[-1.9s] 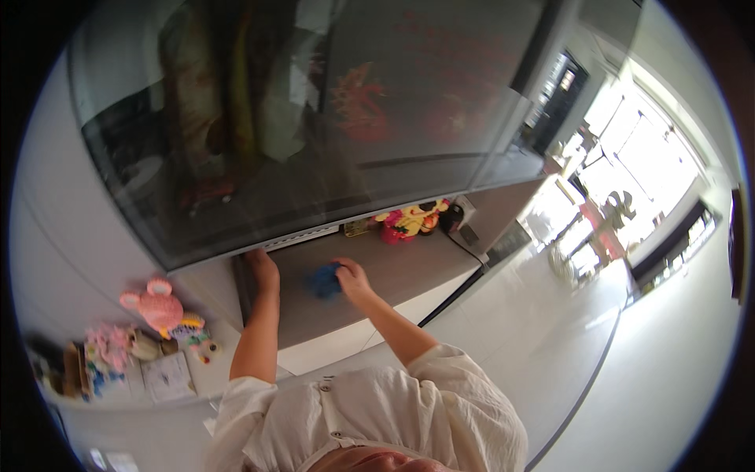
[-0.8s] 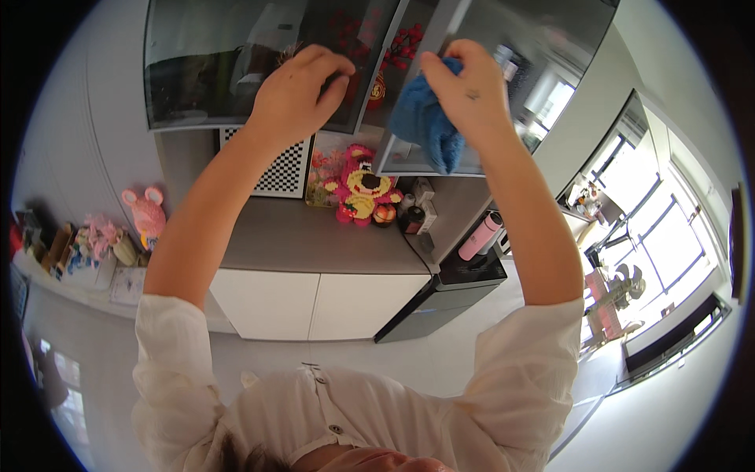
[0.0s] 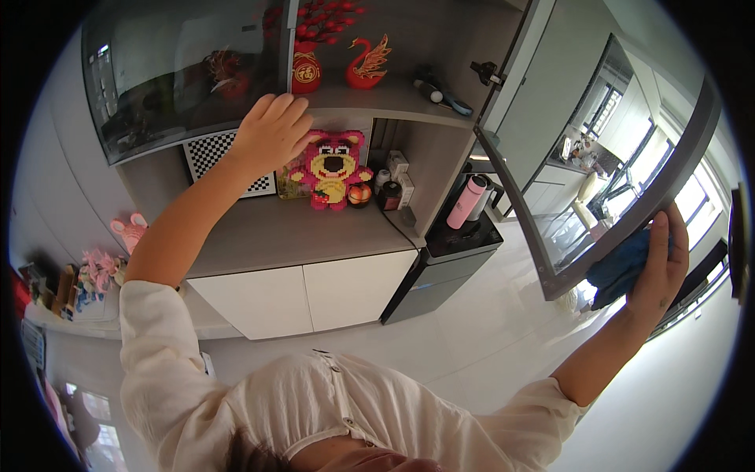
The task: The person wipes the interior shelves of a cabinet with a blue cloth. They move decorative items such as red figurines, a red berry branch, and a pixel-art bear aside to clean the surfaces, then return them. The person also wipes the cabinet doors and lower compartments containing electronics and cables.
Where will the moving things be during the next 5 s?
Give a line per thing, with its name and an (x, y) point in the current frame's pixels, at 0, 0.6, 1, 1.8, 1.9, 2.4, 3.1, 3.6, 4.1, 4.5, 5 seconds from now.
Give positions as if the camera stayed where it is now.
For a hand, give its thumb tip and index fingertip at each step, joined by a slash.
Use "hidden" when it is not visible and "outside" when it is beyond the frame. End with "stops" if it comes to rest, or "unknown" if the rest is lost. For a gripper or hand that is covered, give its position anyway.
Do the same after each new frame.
blue cloth: (618, 267) (512, 341) (415, 336) (388, 324) (388, 323) (381, 327) (363, 323) (334, 246) (345, 180) (375, 101) (285, 103)
gray-framed glass cabinet door: (602, 147) (579, 123) stops
gray-framed glass cabinet door: (189, 71) (186, 69) (178, 70) (50, 195) (50, 200) (25, 213) (79, 147) stops
left hand: (305, 135)/(305, 117) (280, 130)/(292, 121) (274, 159)/(283, 150) (124, 346)/(102, 365) (108, 357)/(71, 371) (64, 386)/(51, 370) (83, 369)/(73, 361) (176, 291)/(170, 281) (200, 248)/(201, 241) (191, 250)/(190, 241) (214, 233)/(215, 228)
right hand: (661, 216)/(661, 197) (530, 332)/(549, 322) (423, 306)/(425, 301) (389, 297)/(389, 295) (388, 297)/(388, 294) (385, 299)/(385, 298) (366, 292)/(367, 292) (330, 250)/(340, 236) (354, 178)/(363, 166) (372, 101)/(384, 95) (283, 107)/(298, 106)

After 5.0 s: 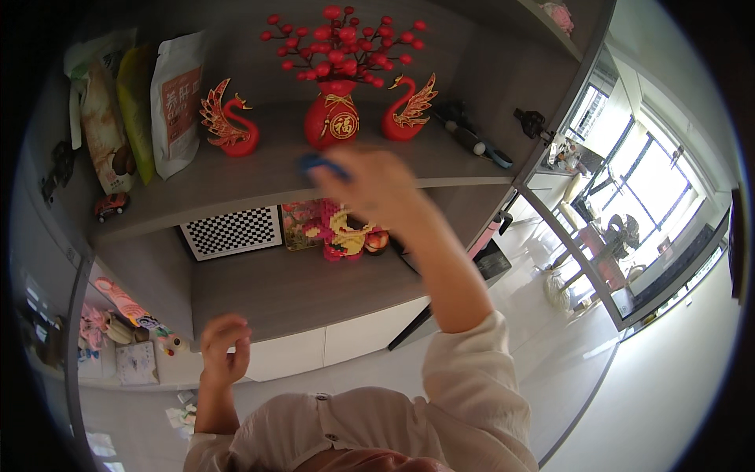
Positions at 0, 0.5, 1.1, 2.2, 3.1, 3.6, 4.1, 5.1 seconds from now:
blue cloth: (319, 168) (439, 155) (426, 156) (296, 131) (236, 144) (218, 149) (306, 167) (242, 154)
red and gold swan figurine: (230, 125) (230, 125) (231, 132) (216, 340) (186, 354) (194, 359) (188, 345) (180, 369)
left hand: (243, 331)/(246, 331) (215, 141)/(189, 94) (223, 120)/(218, 115) (194, 349)/(177, 311) (175, 363)/(170, 336) (181, 367)/(175, 337) (176, 353)/(168, 324) (172, 378)/(162, 355)
right hand: (318, 176)/(334, 171) (433, 148)/(444, 150) (420, 151)/(431, 153) (278, 149)/(285, 110) (240, 108)/(237, 101) (240, 151)/(225, 148) (326, 187)/(314, 168) (265, 114)/(267, 113)

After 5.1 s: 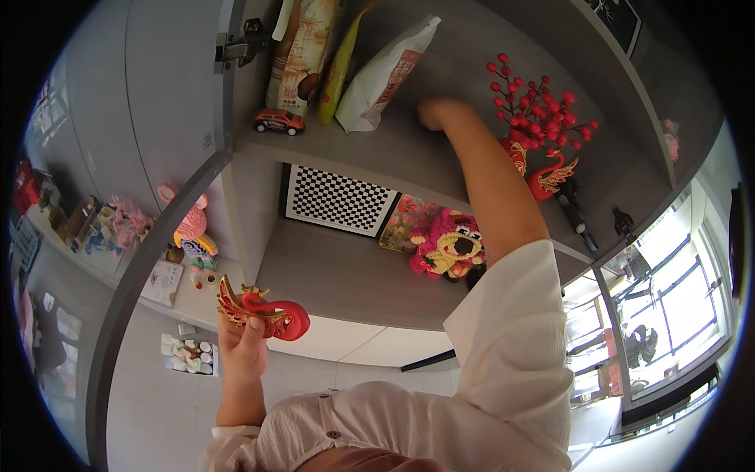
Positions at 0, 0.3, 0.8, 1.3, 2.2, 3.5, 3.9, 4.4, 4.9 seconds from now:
blue cloth: (426, 148) (409, 138) (420, 161) (416, 159) (417, 161) (435, 296) (475, 214) (335, 102) (373, 104)
red and gold swan figurine: (267, 314) (288, 282) (292, 245) (295, 241) (302, 243) stops
white and yellow snack pouches: (375, 76) (375, 76) (375, 76) (375, 76) (388, 65) (325, 178) (265, 276) (279, 296) (278, 305)
left hand: (252, 319)/(245, 290) (283, 284)/(279, 268) (295, 248)/(292, 243) (295, 244)/(288, 231) (391, 62)/(365, 45) (292, 184)/(299, 157) (228, 300)/(225, 276) (240, 305)/(250, 290) (235, 308)/(248, 299)
right hand: (428, 119)/(426, 117) (430, 152)/(412, 141) (448, 183)/(430, 157) (440, 185)/(425, 158) (436, 183)/(424, 158) (411, 330)/(440, 325) (497, 220)/(508, 189) (341, 111)/(339, 101) (384, 102)/(371, 96)

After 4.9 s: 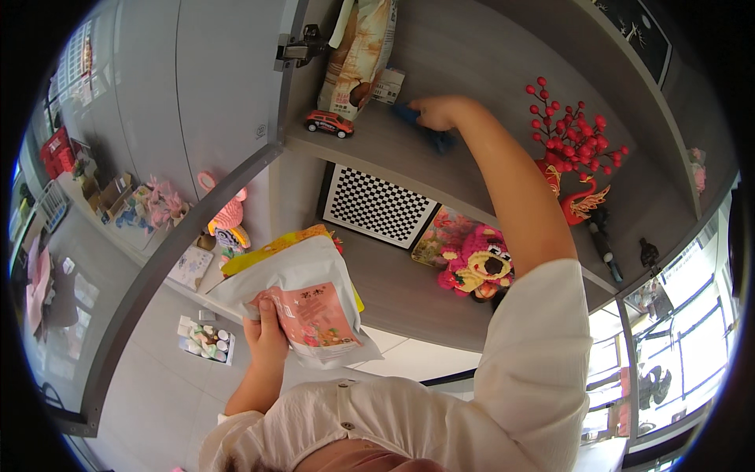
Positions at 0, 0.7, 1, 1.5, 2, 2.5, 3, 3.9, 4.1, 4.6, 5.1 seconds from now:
blue cloth: (413, 118) (371, 114) (393, 137) (449, 177) (449, 180) (451, 182) (450, 182) (415, 294) (463, 300) (432, 292) (462, 312)
white and yellow snack pouches: (304, 301) (307, 312) (305, 315) (305, 243) (429, 77) (431, 75) (430, 88) stops
small red toy car: (328, 123) (328, 123) (328, 123) (328, 123) (328, 123) (328, 123) (336, 122) (389, 246) (403, 280) (395, 304) (367, 136)
left hand: (262, 298)/(275, 292) (264, 309)/(280, 306) (260, 311)/(272, 305) (243, 261)/(253, 238) (410, 72)/(396, 59) (413, 103)/(409, 39) (319, 114)/(322, 93) (394, 269)/(412, 258) (404, 300)/(401, 262) (396, 312)/(396, 270) (363, 144)/(366, 117)
right hand: (424, 117)/(411, 110) (381, 115)/(369, 110) (419, 147)/(391, 138) (481, 205)/(453, 182) (478, 207)/(456, 184) (475, 211)/(454, 186) (475, 205)/(455, 184) (426, 319)/(418, 305) (469, 323)/(472, 303) (434, 321)/(432, 309) (472, 334)/(473, 315)

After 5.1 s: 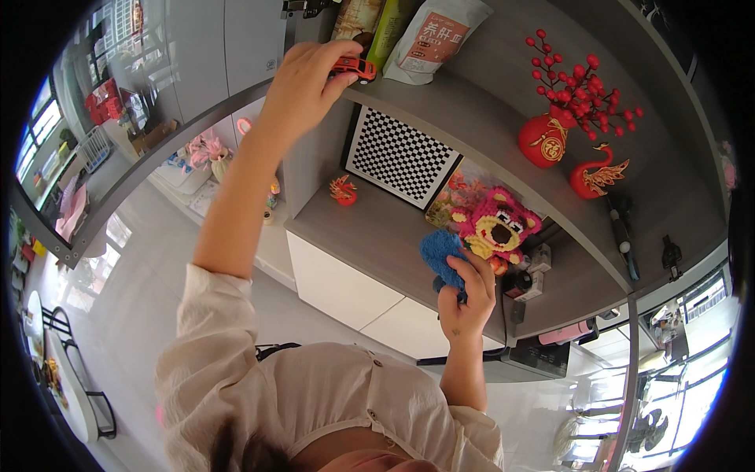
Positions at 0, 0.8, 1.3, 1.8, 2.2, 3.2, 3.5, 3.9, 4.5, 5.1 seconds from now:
blue cloth: (442, 256) (451, 124) (521, 169) (577, 209) (575, 207) (563, 163) (511, 142) (524, 129) (508, 161) (461, 86)
red vase with berry branches: (544, 138) (544, 138) (544, 138) (544, 138) (543, 138) (436, 131) (375, 153) (335, 169) (359, 174) (313, 198)
left hand: (350, 75)/(353, 53) (308, 157)/(312, 150) (311, 189)/(317, 185) (515, 145)/(505, 89) (555, 161)/(532, 114) (441, 166)/(425, 100) (379, 195)/(363, 128) (338, 207)/(336, 147) (356, 211)/(357, 148) (317, 230)/(312, 176)
right hand: (452, 285)/(452, 261) (442, 145)/(447, 130) (528, 194)/(529, 173) (586, 219)/(587, 210) (582, 216)/(582, 207) (564, 183)/(560, 160) (522, 153)/(513, 141) (512, 109)/(510, 106) (526, 182)/(507, 164) (474, 98)/(459, 88)

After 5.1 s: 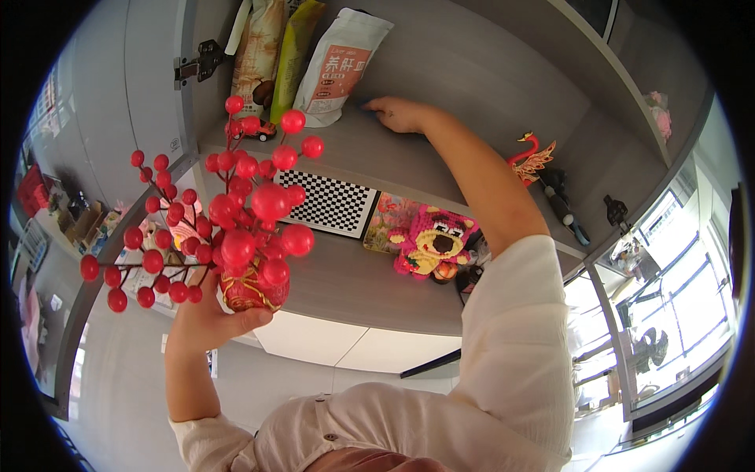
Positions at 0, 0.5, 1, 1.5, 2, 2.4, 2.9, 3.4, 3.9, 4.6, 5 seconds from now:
blue cloth: (368, 109) (469, 200) (507, 215) (508, 213) (530, 224) (530, 223) (471, 168) (455, 132) (508, 159) (541, 234) (541, 234)
red and gold swan figurine: (531, 160) (531, 160) (531, 160) (531, 160) (524, 164) (533, 169) (365, 266) (335, 272) (369, 276) (522, 158) (518, 159)
red vase with berry branches: (254, 284) (357, 164) (451, 140) (442, 131) (455, 133) stops
left hand: (269, 314)/(245, 257) (374, 204)/(348, 141) (467, 160)/(451, 125) (448, 146)/(428, 113) (516, 163)/(491, 140) (506, 169)/(492, 151) (345, 282)/(338, 258) (326, 287)/(319, 275) (353, 290)/(347, 272) (508, 157)/(495, 146) (506, 159)/(497, 152)
right hand: (383, 118)/(366, 111) (493, 220)/(475, 210) (518, 235)/(510, 222) (518, 237)/(513, 225) (535, 243)/(532, 233) (535, 242)/(531, 233) (482, 175)/(466, 166) (469, 138)/(456, 132) (517, 170)/(501, 157) (553, 254)/(544, 245) (552, 254)/(545, 245)

